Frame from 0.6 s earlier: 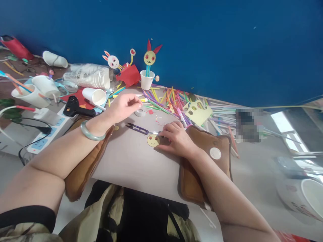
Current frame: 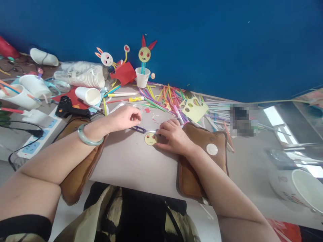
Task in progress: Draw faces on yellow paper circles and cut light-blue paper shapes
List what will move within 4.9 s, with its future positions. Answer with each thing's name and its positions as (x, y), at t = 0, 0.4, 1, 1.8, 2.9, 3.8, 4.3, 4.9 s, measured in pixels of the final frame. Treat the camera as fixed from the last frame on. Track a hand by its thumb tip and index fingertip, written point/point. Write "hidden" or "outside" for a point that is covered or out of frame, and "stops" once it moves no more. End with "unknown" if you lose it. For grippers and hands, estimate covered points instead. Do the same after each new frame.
white marker with black cap: hidden hidden (161, 131) hidden hidden hidden (168, 133) (168, 127)
left hand: (139, 121)/(140, 121) (131, 116)/(132, 119) (113, 124)/(114, 127) (114, 123)/(112, 125) (140, 155)/(146, 145) (111, 122)/(115, 125) unknown
right hand: (155, 143)/(156, 135) (155, 143)/(157, 136) (162, 133)/(159, 129) (158, 138)/(157, 136) (161, 130)/(159, 131) (159, 130)/(158, 132) (165, 131)/(164, 135) (141, 155)/(139, 154)

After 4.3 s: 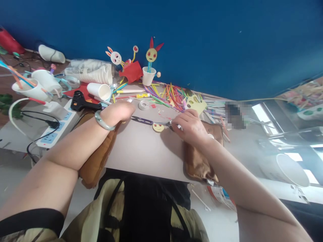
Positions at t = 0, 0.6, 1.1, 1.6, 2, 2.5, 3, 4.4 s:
small yellow paper circle: hidden hidden hidden (133, 116) (136, 115) (152, 138) hidden (157, 141)
right hand: (173, 122)/(172, 126) (153, 145)/(150, 144) (131, 148)/(130, 138) (122, 149)/(125, 135) (122, 151)/(125, 135) (166, 142)/(168, 144) (182, 119)/(180, 120) (160, 154)/(158, 144)

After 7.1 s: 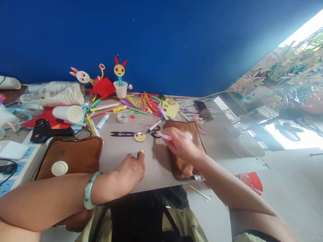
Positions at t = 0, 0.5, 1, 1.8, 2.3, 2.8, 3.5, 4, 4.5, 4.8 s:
white marker with pink end: (165, 136) (160, 168) (166, 175) (182, 158) (163, 156) (163, 157) (161, 154) (163, 156) (163, 157) (163, 154)
pink marker cap: (157, 133) (146, 172) (147, 176) (147, 180) (148, 182) (147, 185) stops
left hand: (142, 171)/(140, 160) (147, 173)/(140, 163) (143, 173)/(138, 170) (139, 178)/(139, 174) (142, 177)/(147, 162) (141, 178)/(146, 160) stops
right hand: (165, 136)/(161, 135) (157, 169)/(155, 169) (154, 172)/(155, 177) (173, 155)/(170, 155) (155, 151)/(154, 150) (154, 152)/(155, 152) (153, 150)/(153, 152) (154, 152)/(155, 153) (154, 153)/(154, 154) (155, 151)/(155, 152)

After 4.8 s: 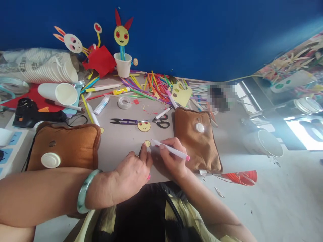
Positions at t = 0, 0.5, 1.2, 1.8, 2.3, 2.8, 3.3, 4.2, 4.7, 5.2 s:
white marker with pink end: (171, 149) (167, 153) (166, 153) (162, 149) (161, 148) (173, 149) (168, 150) (166, 153) stops
right hand: (161, 144)/(161, 145) (157, 147)/(159, 149) (156, 148)/(158, 149) (155, 146)/(153, 140) (154, 145)/(152, 139) (163, 145)/(163, 140) (158, 147)/(158, 146) (157, 147)/(156, 149) stops

